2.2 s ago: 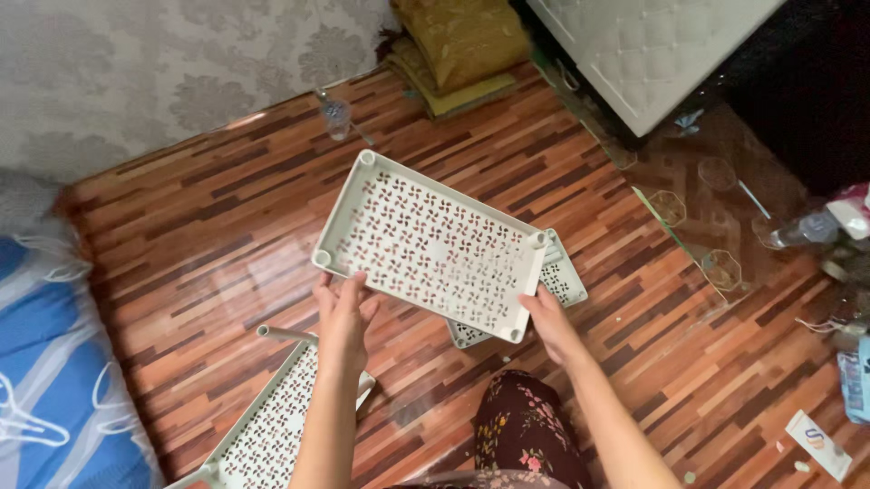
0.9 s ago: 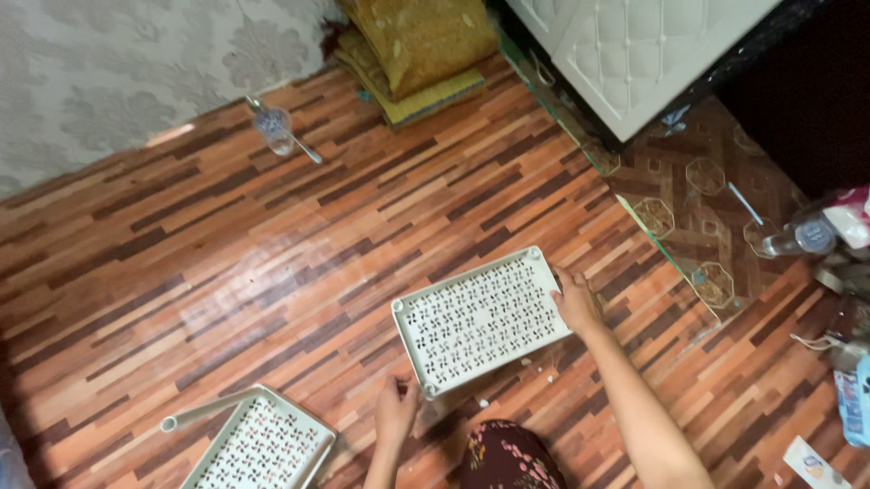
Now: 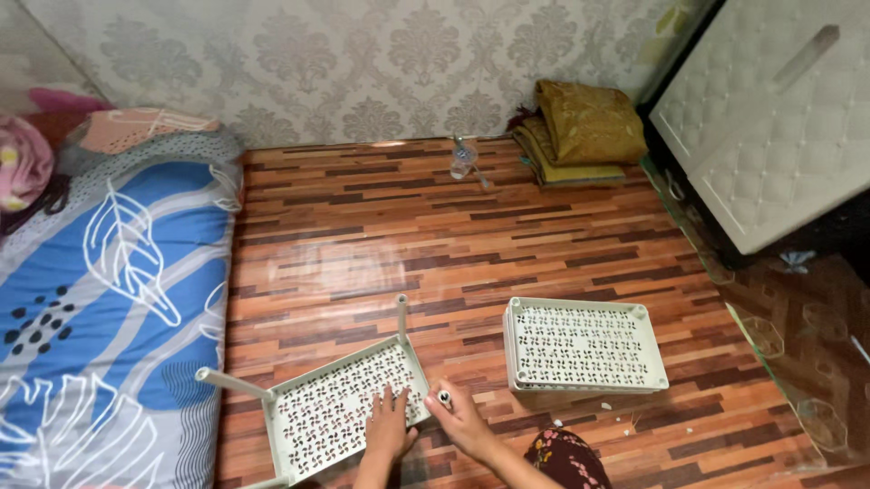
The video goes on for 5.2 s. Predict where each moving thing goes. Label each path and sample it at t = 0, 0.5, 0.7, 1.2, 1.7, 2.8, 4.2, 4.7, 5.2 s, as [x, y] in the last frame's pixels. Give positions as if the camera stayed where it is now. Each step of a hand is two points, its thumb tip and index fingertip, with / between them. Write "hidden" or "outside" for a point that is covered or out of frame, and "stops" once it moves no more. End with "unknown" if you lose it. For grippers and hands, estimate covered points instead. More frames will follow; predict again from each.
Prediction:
white perforated shelf tray with legs: [348, 405] [345, 399] [345, 405] [345, 408] [350, 406] [352, 403] [351, 399] [351, 398] [349, 384]
white plastic tube leg: [440, 401] [441, 411] [441, 408] [442, 408] [441, 409] [440, 398] [439, 390] [440, 386] [439, 366]
left hand: [415, 432]/[405, 387] [398, 428]/[408, 398] [394, 444]/[380, 397] [397, 445]/[383, 392] [400, 445]/[382, 392] [391, 443]/[378, 399] [389, 441]/[379, 394] [389, 437]/[377, 391] [384, 423]/[380, 379]
right hand: [426, 398]/[433, 403] [426, 384]/[432, 411] [427, 378]/[434, 409] [417, 395]/[436, 417] [419, 394]/[436, 421] [423, 376]/[431, 404] [422, 373]/[431, 400] [422, 368]/[427, 394] [422, 346]/[426, 376]

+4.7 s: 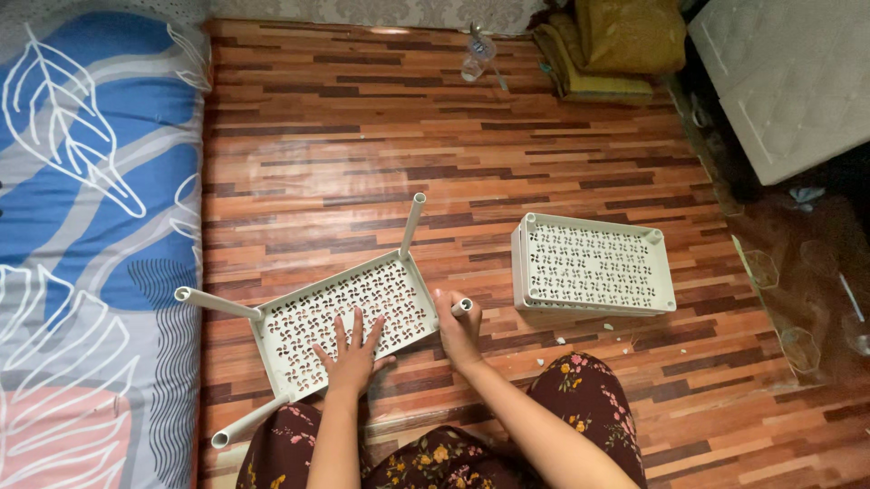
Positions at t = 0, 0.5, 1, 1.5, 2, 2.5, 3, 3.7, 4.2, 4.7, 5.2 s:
white plastic tube leg: [457, 311] [454, 291] stops
left hand: [395, 361]/[382, 316] [390, 348]/[385, 306] stops
right hand: [438, 292]/[443, 319] [436, 271]/[440, 301] [429, 276]/[435, 300] [435, 273]/[440, 301] [431, 280]/[440, 308] [429, 276]/[437, 304] [441, 278]/[436, 298] [434, 280]/[449, 307] [440, 279]/[437, 302] [436, 282]/[435, 304] [428, 291]/[436, 311]

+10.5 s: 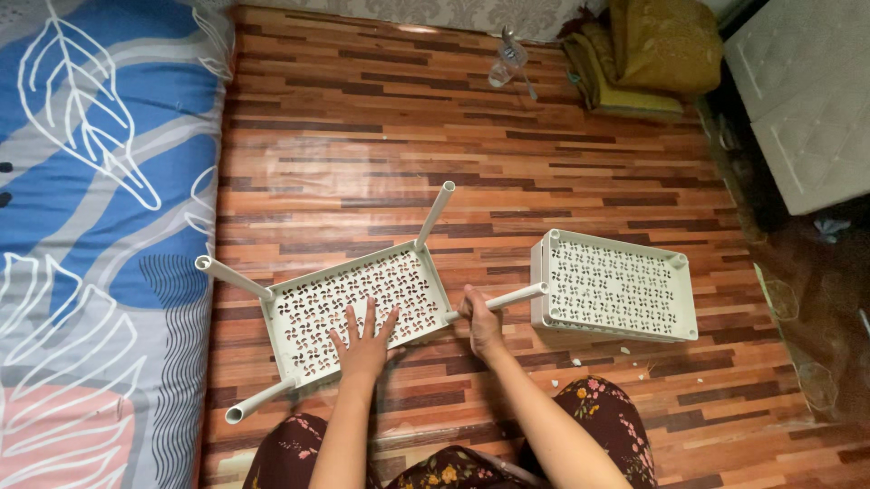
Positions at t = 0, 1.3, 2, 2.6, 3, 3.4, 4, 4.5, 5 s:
white perforated shelf tray with legs: [359, 312] [347, 313] [349, 307] [356, 308] [371, 311] [371, 309] [416, 318] [430, 313] [431, 294]
white plastic tube leg: [500, 300] [639, 293] [632, 258] stops
white plastic tube leg: [262, 398] [262, 398] [262, 398] [262, 398] [262, 398] [262, 398] [262, 398] [425, 374] [488, 350]
left hand: [402, 353]/[397, 309] [399, 345]/[390, 306] [395, 348]/[387, 310] [383, 352]/[382, 332] [381, 350]/[383, 346] [362, 358]/[361, 360] [469, 325]/[463, 321] [455, 312]/[457, 299] [427, 369]/[433, 349]
right hand: [468, 287]/[475, 313] [627, 285]/[623, 290] [605, 280]/[605, 281] [491, 312]/[490, 312] [435, 352]/[435, 341] [464, 366]/[463, 360] [448, 407]/[453, 373] [421, 397]/[429, 396] [481, 348]/[476, 357]

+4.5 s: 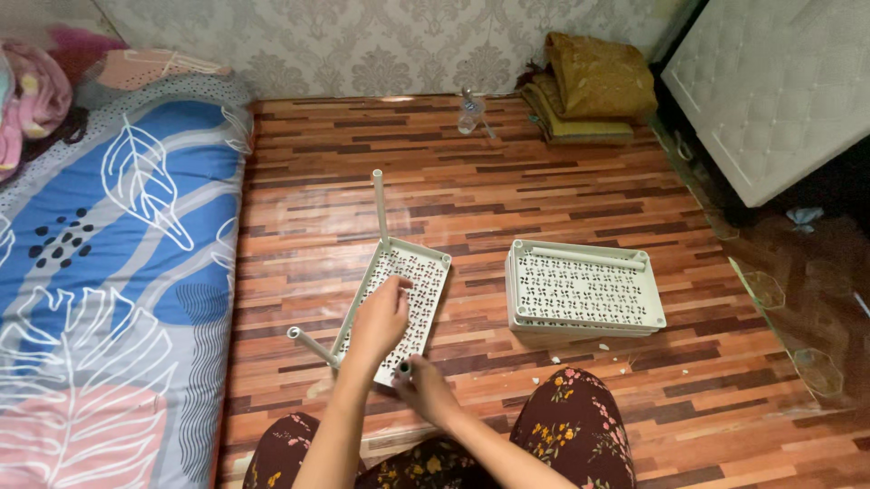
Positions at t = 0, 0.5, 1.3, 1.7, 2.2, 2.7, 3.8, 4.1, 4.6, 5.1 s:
white plastic tube leg: [405, 372] [457, 344] stops
left hand: [402, 295]/[406, 286] [412, 372]/[416, 354] [402, 393]/[417, 366] [403, 402]/[417, 368] [402, 395]/[417, 368] [404, 394]/[417, 367] stops
right hand: [392, 382]/[401, 382] [444, 337]/[442, 347] [441, 327]/[449, 354] [444, 332]/[447, 355] [451, 327]/[446, 348] [445, 334]/[444, 350] [447, 329]/[444, 348] [445, 324]/[441, 348] [433, 333]/[438, 355] [435, 334]/[440, 356]

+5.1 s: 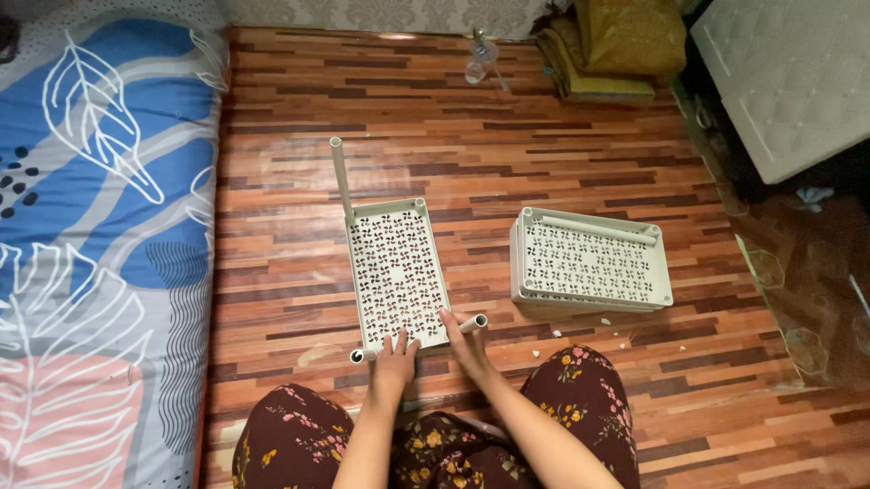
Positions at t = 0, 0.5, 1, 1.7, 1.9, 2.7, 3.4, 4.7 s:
white plastic tube leg: [469, 326] [471, 329] [475, 324] [473, 327] [470, 328] [471, 307] [470, 321] [473, 318]
right hand: [445, 312]/[448, 335] [450, 312]/[453, 333] [459, 302]/[460, 331] [458, 307]/[460, 331] [462, 311]/[459, 331] [449, 295]/[450, 317] [450, 302]/[451, 325] [455, 297]/[455, 323]

